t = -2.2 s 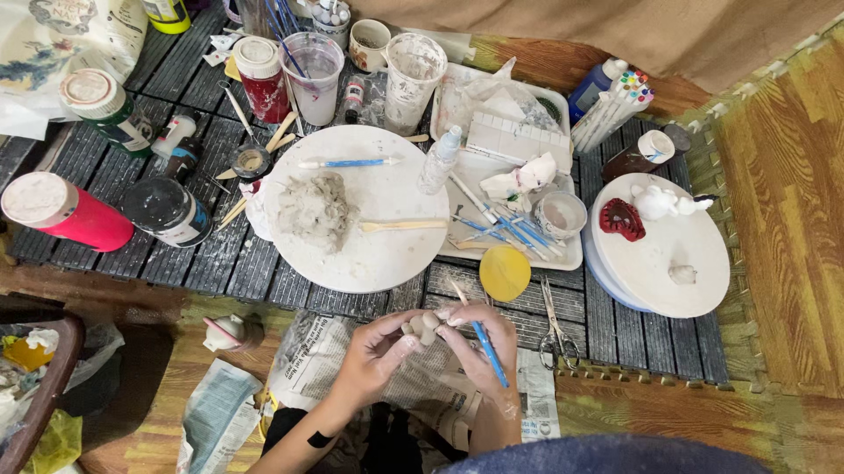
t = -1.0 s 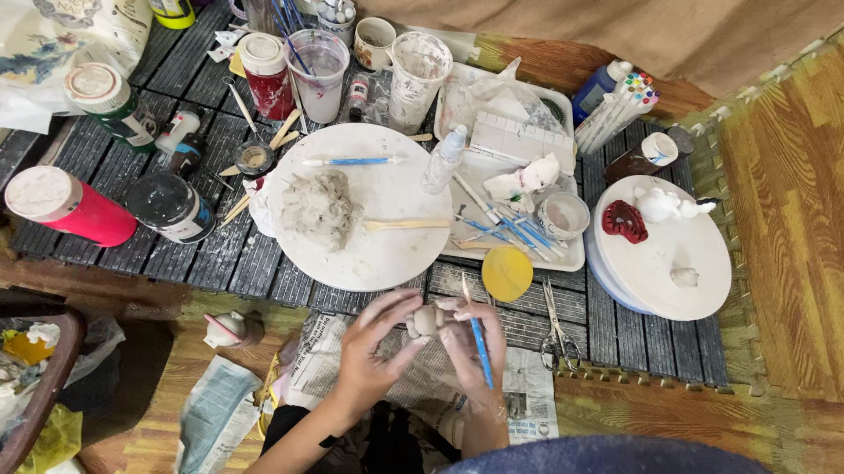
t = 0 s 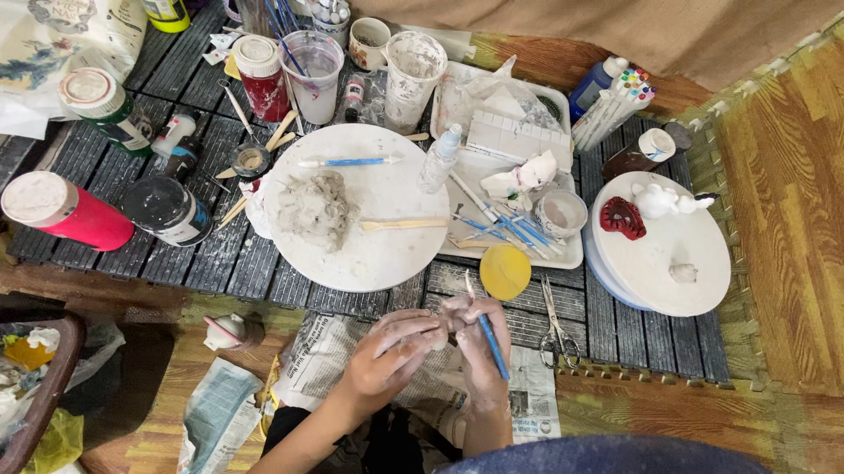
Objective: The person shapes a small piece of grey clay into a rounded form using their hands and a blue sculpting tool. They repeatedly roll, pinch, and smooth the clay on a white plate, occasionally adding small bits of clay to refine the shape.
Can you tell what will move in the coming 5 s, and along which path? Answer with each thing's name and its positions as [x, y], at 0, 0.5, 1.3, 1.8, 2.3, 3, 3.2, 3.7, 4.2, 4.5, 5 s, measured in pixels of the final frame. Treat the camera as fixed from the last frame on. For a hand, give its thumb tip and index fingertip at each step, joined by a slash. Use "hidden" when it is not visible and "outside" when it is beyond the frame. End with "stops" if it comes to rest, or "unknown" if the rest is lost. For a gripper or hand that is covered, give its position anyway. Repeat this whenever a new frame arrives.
small grey clay figure: [439, 330] [446, 329] [425, 327] [428, 325] [424, 321] [419, 311] [416, 310] [403, 302] [407, 303] [412, 307] [410, 317]
blue sculpting tool: [489, 334] [489, 333] [490, 342] [481, 333] [477, 334] [455, 360] [447, 362] [465, 361] [464, 339] [460, 340] [465, 348]
left hand: [429, 350]/[435, 337] [436, 359]/[447, 346] [423, 352]/[420, 310] [417, 338]/[425, 307] [411, 332]/[420, 306] [418, 330]/[405, 305] [419, 325]/[402, 303] [414, 313]/[397, 294] [409, 320]/[400, 292] [418, 321]/[402, 302] [420, 326]/[402, 307]
right hand: [459, 330]/[467, 319] [464, 324]/[467, 314] [455, 342]/[471, 330] [449, 334]/[464, 324] [446, 327]/[458, 317] [430, 326]/[445, 328] [429, 328]/[441, 329] [441, 336]/[454, 336] [432, 326]/[455, 305] [432, 324]/[452, 308] [434, 321]/[456, 312]

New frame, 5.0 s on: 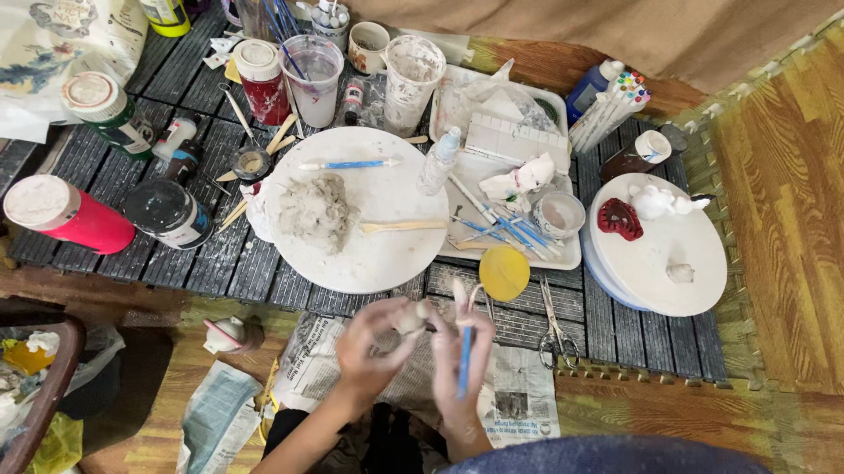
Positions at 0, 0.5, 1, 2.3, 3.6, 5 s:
small grey clay figure: [410, 319] [415, 318] [416, 326] [305, 304] [385, 308] [370, 280]
blue sculpting tool: [466, 349] [482, 336] [477, 336] [340, 219] [382, 225] [366, 227]
left hand: [421, 327]/[403, 308] [405, 331]/[408, 300] [397, 325]/[418, 312] [295, 311]/[305, 284] [389, 326]/[388, 291] [392, 291]/[375, 269]
right hand: [434, 322]/[456, 313] [440, 328]/[468, 300] [437, 329]/[463, 312] [323, 213]/[332, 197] [414, 296]/[370, 273] [376, 223]/[367, 209]

